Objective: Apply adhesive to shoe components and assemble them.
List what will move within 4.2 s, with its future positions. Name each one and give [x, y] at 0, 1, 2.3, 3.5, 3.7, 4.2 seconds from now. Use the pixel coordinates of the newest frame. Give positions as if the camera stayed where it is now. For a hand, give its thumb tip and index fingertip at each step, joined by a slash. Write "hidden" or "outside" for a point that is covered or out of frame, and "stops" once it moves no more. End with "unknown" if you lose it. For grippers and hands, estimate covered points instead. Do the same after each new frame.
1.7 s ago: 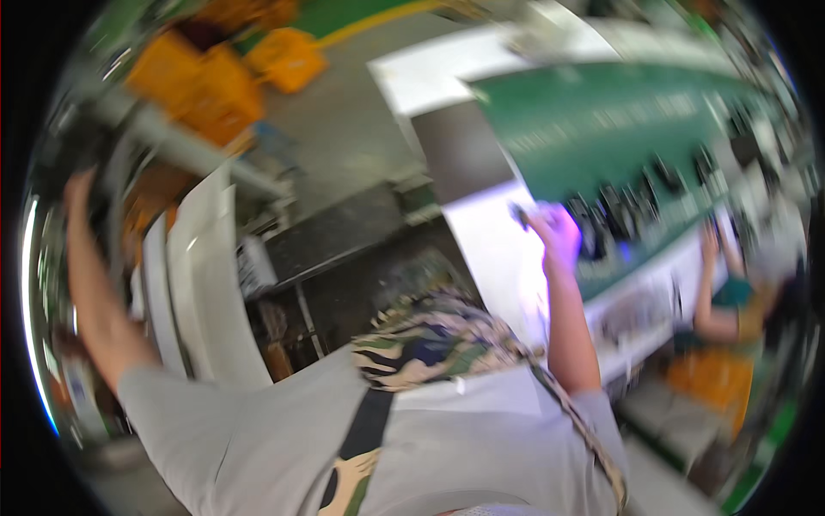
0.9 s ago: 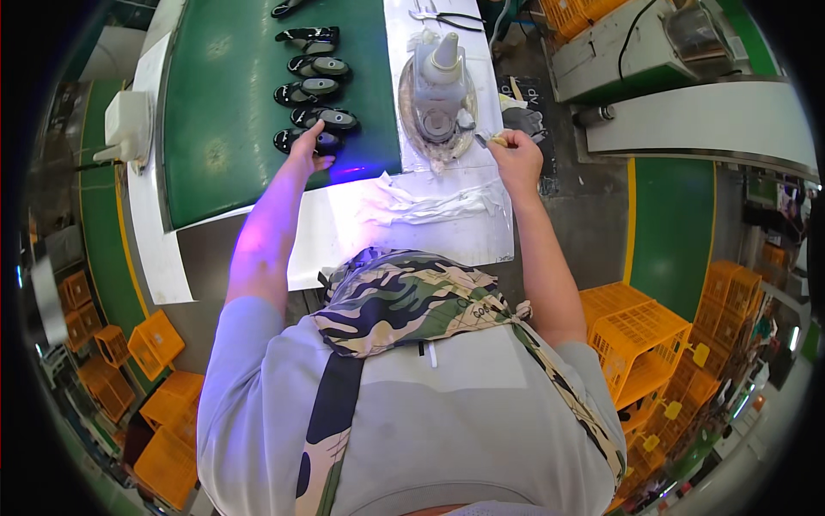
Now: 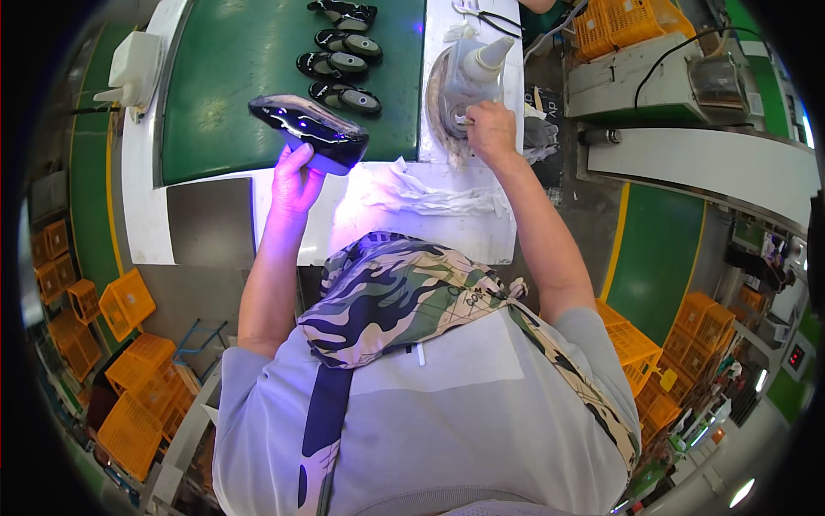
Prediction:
small brush with white cloth: [464, 120] [370, 116] [235, 166] [264, 237] [266, 240] [266, 257]
glossy black wedge shoe: [311, 133] [282, 219] [255, 200] [256, 251] [263, 252] [258, 269]
left hand: [301, 145]/[309, 121] [293, 196]/[262, 182] [274, 231]/[256, 203] [236, 244]/[261, 225] [241, 243]/[263, 228] [237, 273]/[256, 256]
right hand: [473, 122]/[472, 121] [380, 113]/[390, 101] [249, 166]/[255, 148] [270, 234]/[272, 215] [276, 236]/[275, 218] [276, 251]/[273, 236]

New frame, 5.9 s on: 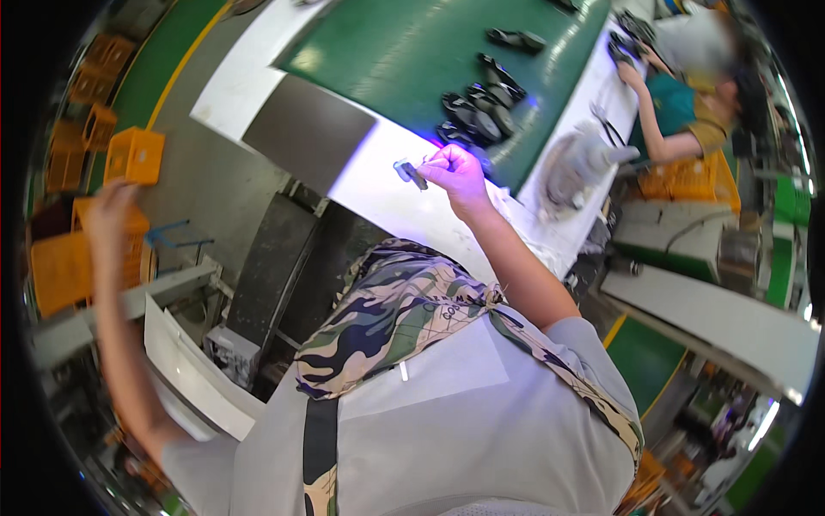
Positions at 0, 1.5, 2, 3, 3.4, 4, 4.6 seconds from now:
small brush with white cloth: [412, 173] [580, 168] [500, 107] [487, 111] [467, 122] [450, 142] [417, 181]
glossy black wedge shoe: [458, 137] [511, 126] [471, 159] [454, 155] [434, 173] [419, 190] [382, 195]
left hand: [124, 210]/[119, 201] [503, 147]/[502, 123] [456, 147]/[464, 124] [437, 188]/[446, 141] [426, 194]/[427, 160] [417, 195]/[421, 172] [370, 170]/[387, 171]
right hand: [424, 171]/[433, 166] [579, 169]/[586, 173] [503, 113]/[515, 109] [495, 115]/[507, 114] [472, 124]/[489, 121] [455, 143]/[477, 138] [425, 183]/[434, 170]

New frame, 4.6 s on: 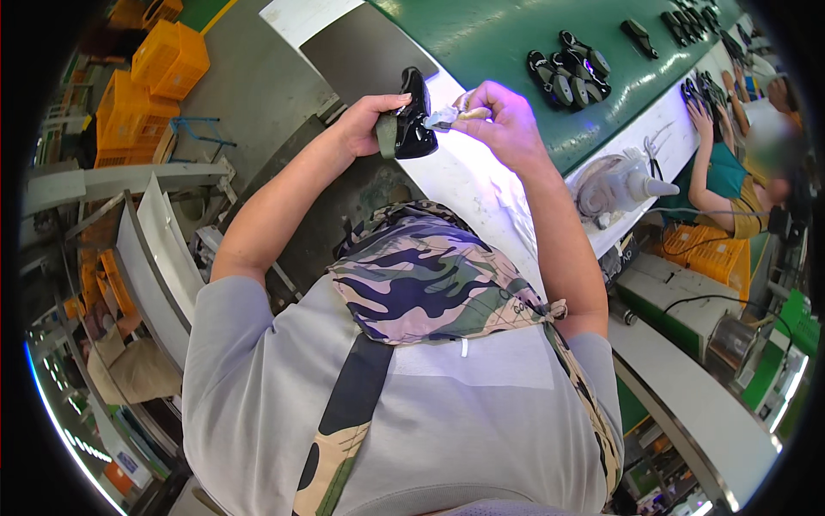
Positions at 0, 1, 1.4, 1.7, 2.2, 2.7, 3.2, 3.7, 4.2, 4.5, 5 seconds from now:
small brush with white cloth: [450, 119] [342, 124] [381, 102] [464, 110] [604, 208] [623, 183] [567, 97] [517, 79] [547, 96] [564, 92] [553, 102]
glossy black wedge shoe: [409, 119] [139, 272] [161, 339] stops
glossy black wedge shoe: [549, 79] [549, 79] [549, 79] [549, 79] [533, 81] [540, 74] [495, 91] [465, 95] [501, 108] [506, 124] [514, 120]
left hand: [406, 97]/[423, 106] [158, 249]/[164, 236] [170, 332]/[161, 338] [307, 129]/[306, 126] [552, 80]/[524, 92] [525, 85]/[536, 89] [505, 96]/[517, 63] [474, 89]/[488, 59] [492, 120]/[513, 98] [482, 150]/[505, 128] [502, 132]/[518, 125]
right hand: [457, 124]/[470, 115] [347, 126]/[353, 114] [376, 107]/[383, 100] [475, 104]/[483, 106] [611, 211]/[608, 216] [623, 189]/[630, 196] [567, 100]/[579, 105] [522, 80]/[534, 81] [551, 98]/[563, 101] [567, 99]/[578, 103] [557, 111]/[570, 113]

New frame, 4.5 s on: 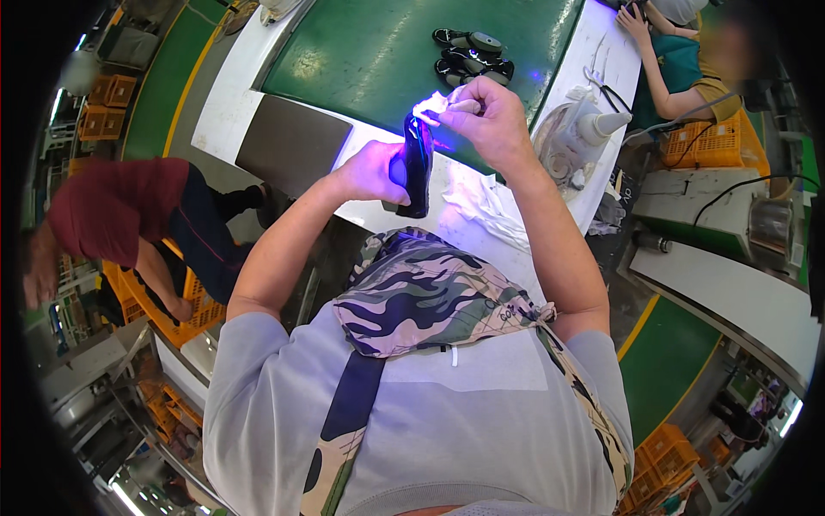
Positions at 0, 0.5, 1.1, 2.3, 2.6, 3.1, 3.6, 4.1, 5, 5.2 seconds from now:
small brush with white cloth: [438, 110] [440, 121] [439, 139] [327, 200] [310, 212] [297, 219] [360, 178] [538, 181] [365, 108] [341, 126]
glossy black wedge shoe: [412, 165] [416, 157] [404, 147] [268, 270] [221, 325] [191, 454] [186, 447] stops
glossy black wedge shoe: [459, 74] [459, 74] [459, 74] [459, 74] [459, 74] [459, 74] [459, 74] [428, 111] [306, 172] [292, 185]
left hand: [404, 200]/[417, 167] [407, 180]/[424, 160] [397, 147]/[415, 136] [272, 270]/[292, 240] [240, 314]/[241, 288] [192, 430]/[202, 433] [227, 255]/[218, 251] [442, 98]/[431, 112] [336, 162]/[317, 138] [320, 173]/[302, 148]
right hand: [444, 115]/[459, 111] [448, 127]/[463, 120] [445, 146]/[455, 135] [335, 200]/[336, 185] [319, 211]/[319, 197] [305, 217]/[304, 203] [367, 184]/[376, 171] [537, 182]/[551, 186] [367, 108]/[386, 102] [342, 125]/[361, 114]

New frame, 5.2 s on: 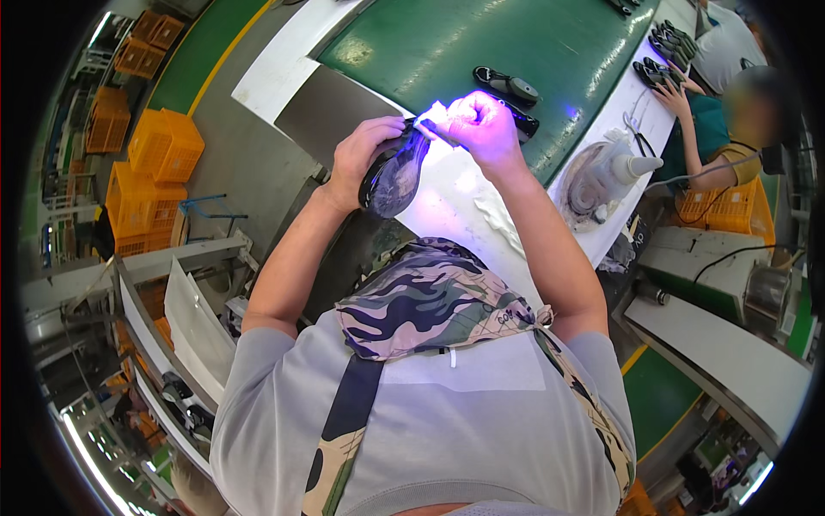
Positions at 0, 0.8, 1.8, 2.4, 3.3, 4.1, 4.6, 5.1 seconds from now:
small brush with white cloth: [438, 124] [400, 114] [370, 186] [354, 196] [373, 176] [580, 242] [584, 219] [553, 132]
glossy black wedge shoe: [393, 169] [372, 186] [318, 217] [265, 260] hidden hidden hidden hidden
glossy black wedge shoe: [522, 123] [522, 123] [522, 123] [522, 123] [522, 123] [505, 104] [518, 105] [490, 140]
left hand: [402, 160]/[398, 131] [386, 211]/[390, 172] [334, 191]/[351, 183] [274, 229]/[294, 206] [121, 286]/[116, 287] [503, 97]/[477, 106] [499, 93]/[498, 97] [473, 144]/[486, 113]
right hand: [440, 123]/[462, 121] [408, 118]/[426, 110] [380, 193]/[389, 175] [364, 194]/[368, 182] [387, 177]/[392, 165] [584, 243]/[592, 248] [586, 222]/[594, 229] [555, 139]/[568, 140]

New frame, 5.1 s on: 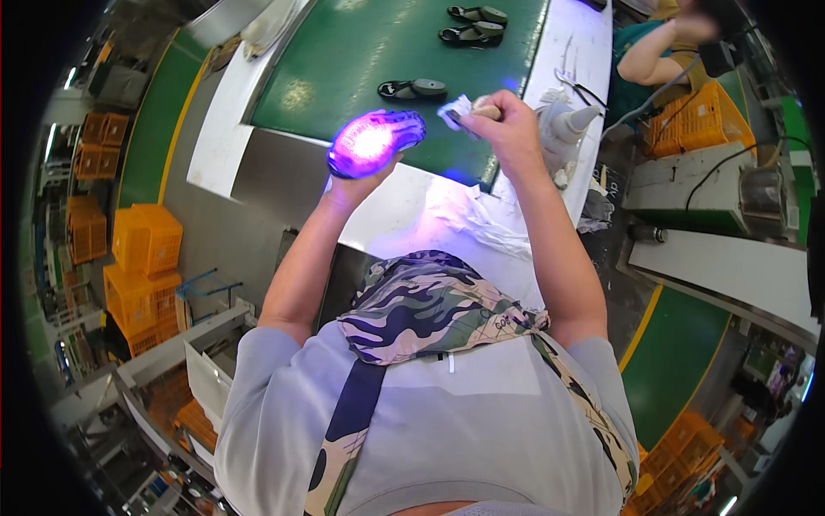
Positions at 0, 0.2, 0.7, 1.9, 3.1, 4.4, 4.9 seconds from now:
small brush with white cloth: [462, 114] [394, 119] [326, 180] [307, 191] [320, 243] [300, 221] [398, 185]
glossy black wedge shoe: [375, 143] [328, 209] [264, 269] [268, 290] [273, 302] [136, 473] hidden
left hand: [399, 152]/[398, 122] [357, 173]/[341, 147] [317, 211]/[298, 186] [323, 269]/[328, 233] [294, 255]/[313, 246] [120, 465]/[125, 474] [269, 177]/[274, 186]
right hand: [465, 119]/[479, 115] [400, 122]/[414, 114] [328, 174]/[344, 157] [314, 192]/[321, 178] [331, 244]/[333, 228] [306, 221]/[309, 209] [402, 184]/[413, 178]

